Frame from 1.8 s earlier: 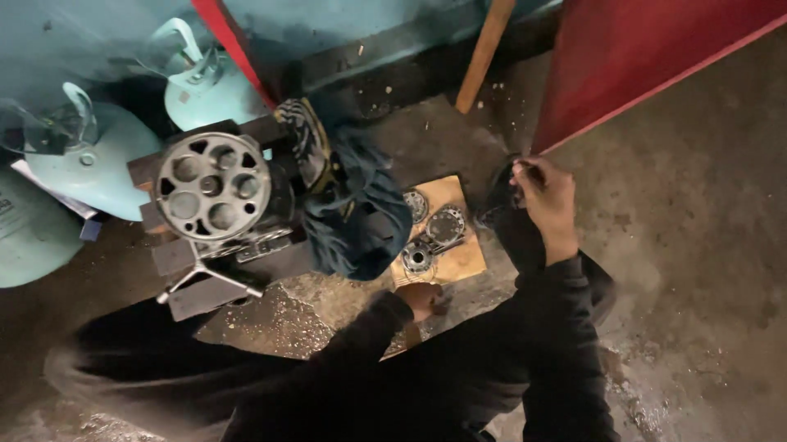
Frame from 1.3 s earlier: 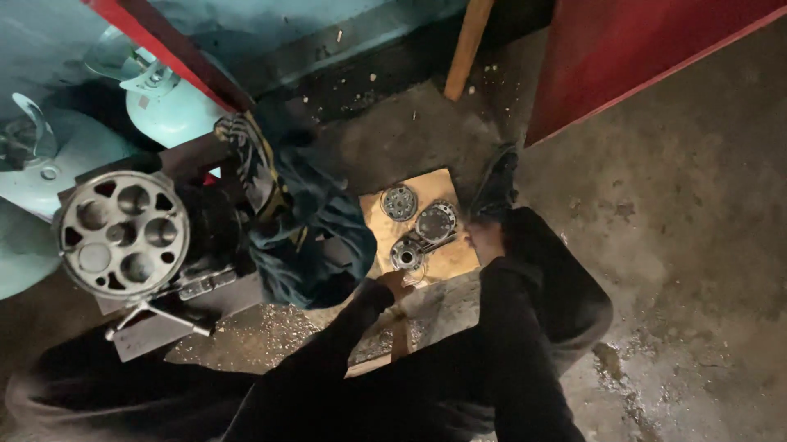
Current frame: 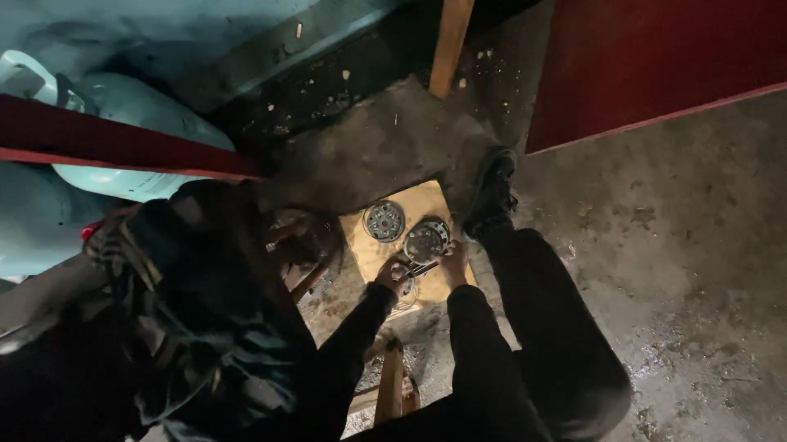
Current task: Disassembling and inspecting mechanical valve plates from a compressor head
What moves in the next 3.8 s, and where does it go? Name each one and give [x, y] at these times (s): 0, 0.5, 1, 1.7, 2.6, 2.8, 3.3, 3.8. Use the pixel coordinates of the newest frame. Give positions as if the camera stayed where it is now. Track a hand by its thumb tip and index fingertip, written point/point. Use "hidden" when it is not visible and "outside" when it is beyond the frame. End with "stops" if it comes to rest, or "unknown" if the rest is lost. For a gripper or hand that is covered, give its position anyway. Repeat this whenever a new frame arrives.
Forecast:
round metal compressor head cover: [427, 242] [427, 241] [426, 241] [420, 239] [496, 354] [501, 414] outside outside
thick valve plate with black gasket: hidden hidden hidden hidden [486, 317] [493, 361] [495, 421] [487, 401]
left hand: [410, 271]/[406, 258] [409, 263]/[403, 248] [399, 273]/[389, 264] [392, 264]/[388, 259] [384, 342]/[394, 319] [369, 383]/[377, 361] outside/[356, 441] outside
right hand: [431, 251]/[447, 241] [422, 247]/[453, 226] [420, 242]/[444, 231] [427, 242]/[433, 240] [466, 305]/[454, 293] [465, 353]/[455, 343] [453, 395]/[449, 402] [449, 369]/[438, 379]

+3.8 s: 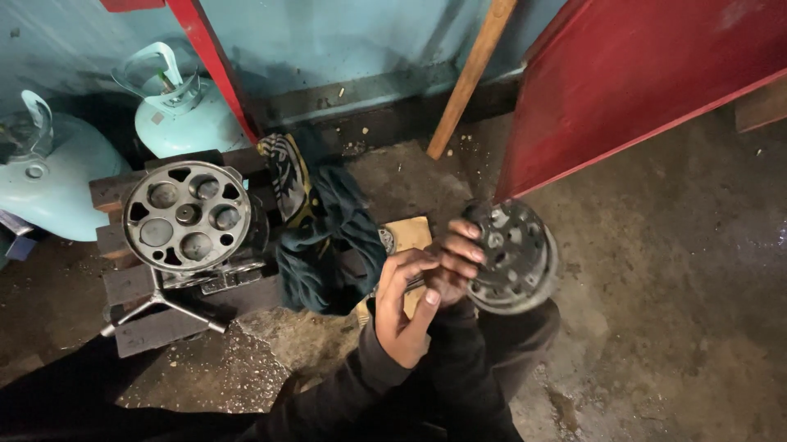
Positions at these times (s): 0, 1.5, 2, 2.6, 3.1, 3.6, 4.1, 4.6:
round metal compressor head cover: [513, 264] [497, 259] [480, 245] [389, 249] [380, 254] [377, 262] [374, 270] [359, 274]
thick valve plate with black gasket: [505, 249] [489, 250] hidden hidden hidden [377, 260] [374, 270] [359, 274]
left hand: [438, 294]/[436, 263] [489, 319]/[480, 297] [458, 305]/[437, 276] [373, 303]/[333, 236] [361, 303]/[331, 241] [352, 315]/[342, 238] [351, 325]/[344, 240] [337, 325]/[330, 235]
right hand: [480, 238]/[477, 232] [476, 266]/[474, 234] [458, 271]/[466, 233] [427, 270]/[424, 243] [410, 281]/[409, 233] [397, 293]/[391, 296] [389, 297]/[397, 304] [377, 341]/[388, 263]

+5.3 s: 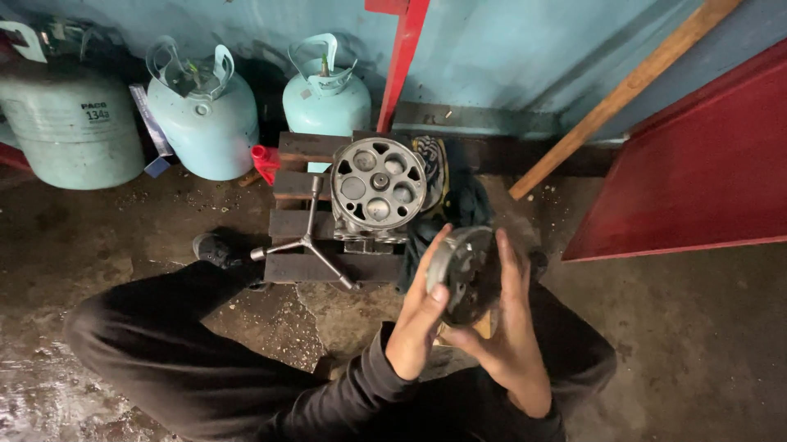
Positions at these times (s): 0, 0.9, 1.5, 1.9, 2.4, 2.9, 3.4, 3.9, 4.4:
round metal compressor head cover: [457, 274] [489, 298] [479, 289] [430, 273] [419, 277] [470, 290] [471, 291] [467, 288] [413, 274]
thick valve plate with black gasket: [471, 277] hidden hidden [483, 291] [483, 292] hidden hidden hidden [479, 299]
left hand: [447, 287]/[450, 229] [531, 351]/[482, 247] [505, 337]/[465, 233] [441, 309]/[429, 220] [411, 307]/[422, 219] [495, 335]/[480, 238] [500, 323]/[491, 245] [487, 329]/[487, 244] [398, 300]/[429, 214]
right hand: [449, 331]/[500, 235] [498, 343]/[482, 292] [506, 310]/[483, 276] [528, 297]/[497, 254] [527, 292]/[491, 247] [504, 302]/[474, 274] [460, 281]/[435, 258] [465, 283]/[437, 258] [535, 294]/[488, 248]

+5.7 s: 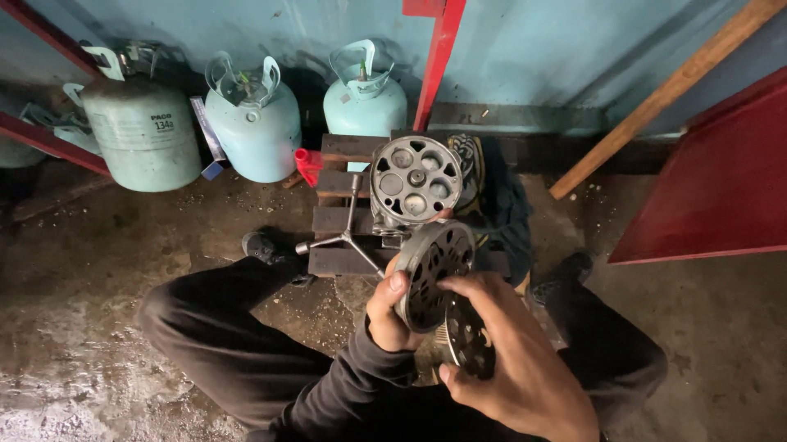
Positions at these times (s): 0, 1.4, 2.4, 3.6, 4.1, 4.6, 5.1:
round metal compressor head cover: [434, 275] [439, 283] [440, 277] [439, 280] [438, 283] [436, 281] [438, 292]
thick valve plate with black gasket: [470, 336] [488, 319] [481, 337] [476, 342] [513, 366] [505, 352] [473, 306]
thin slotted reed valve plate: [440, 276] [445, 286] [444, 279] [443, 282] [440, 284] [437, 282] [438, 292]
left hand: [402, 281]/[444, 228] [416, 285]/[456, 226] [401, 267]/[448, 229] [402, 277]/[443, 244] [384, 276]/[446, 228] [383, 280]/[442, 240] [389, 291]/[430, 263]
right hand: [438, 373]/[439, 287] [477, 372]/[451, 267] [456, 386]/[449, 289] [461, 392]/[444, 292] [550, 381]/[444, 298] [545, 346]/[444, 290] [427, 325]/[471, 249]

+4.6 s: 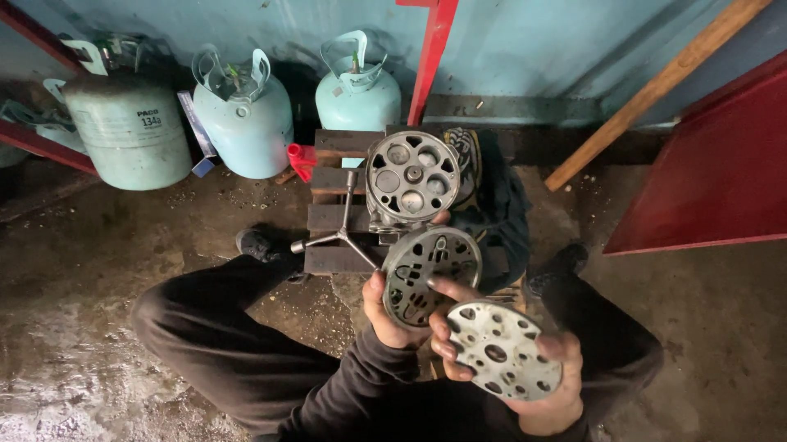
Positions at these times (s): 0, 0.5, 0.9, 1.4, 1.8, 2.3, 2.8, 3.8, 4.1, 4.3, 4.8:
round metal compressor head cover: [432, 277] [434, 289] [407, 335] [399, 336] [410, 324] [427, 315] [416, 297] [396, 311] [405, 301] [409, 300] [422, 300]
thick valve plate with black gasket: [502, 351] [484, 294] [466, 313] [490, 315] [498, 302] [502, 299] [581, 269] [469, 204] [465, 218] stops
thin slotted reed valve plate: [433, 279] [434, 289] hidden hidden hidden hidden [416, 297] [396, 311] [405, 301] [409, 300] [423, 301]
left hand: [378, 278]/[438, 236] [385, 288]/[425, 259] [400, 360]/[453, 325] [347, 326]/[393, 294] [355, 312]/[406, 277] [338, 304]/[382, 267] [342, 297]/[384, 260] [332, 302]/[376, 272] [333, 286]/[384, 254] [341, 285]/[391, 250] [360, 294]/[415, 260]
right hand: [542, 343]/[440, 288] [423, 323]/[467, 246] [374, 334]/[418, 281] [386, 327]/[432, 282] [389, 325]/[435, 274] [402, 323]/[452, 271] [614, 267]/[570, 222] [446, 216]/[467, 174] [454, 233]/[468, 176] [454, 231]/[480, 179] [422, 338]/[424, 302]

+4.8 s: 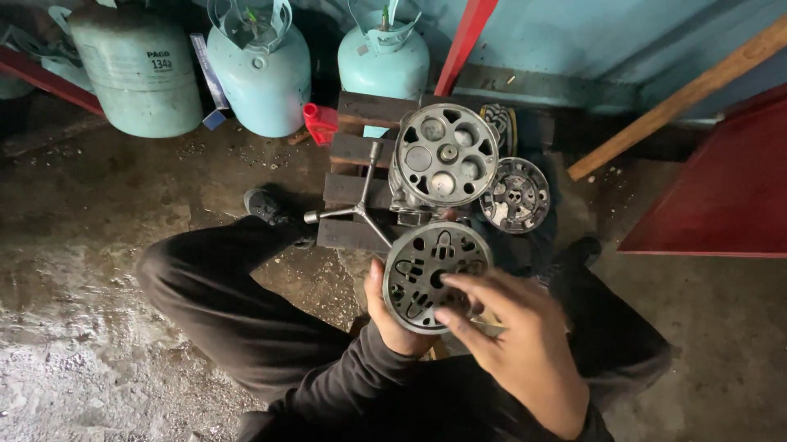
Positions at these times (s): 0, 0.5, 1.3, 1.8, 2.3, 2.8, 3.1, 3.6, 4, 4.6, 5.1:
round metal compressor head cover: [438, 277] [441, 286] [443, 286] [442, 281] [432, 278] [412, 268] [340, 255] [330, 252] [321, 250] [304, 232] [306, 203]
thick valve plate with black gasket: [514, 195] [514, 195] [514, 195] [514, 195] [514, 195] [514, 195] [514, 195] [514, 195] [498, 192] [489, 186] [443, 27]
thin slotted reed valve plate: [438, 279] [442, 287] [447, 288] [466, 307] [515, 272] [613, 227] [657, 179] [520, 189] [516, 191] [542, 187] [542, 44]
left hand: [373, 265]/[433, 236] [381, 275]/[443, 238] [407, 286]/[455, 225] [391, 273]/[443, 235] [374, 269]/[421, 230] [335, 262]/[381, 215] [279, 255]/[328, 206] [260, 248]/[296, 212] [250, 246]/[285, 213] [237, 232]/[271, 200] [248, 200]/[286, 178]
right hand: [440, 316]/[445, 280] [433, 330]/[447, 293] [420, 337]/[439, 263] [434, 337]/[452, 284] [554, 300]/[561, 272] [656, 263]/[670, 251] [682, 210]/[696, 210] [548, 194]/[560, 186] [523, 201]/[547, 191] [549, 205]/[572, 196] [562, 59]/[573, 24]

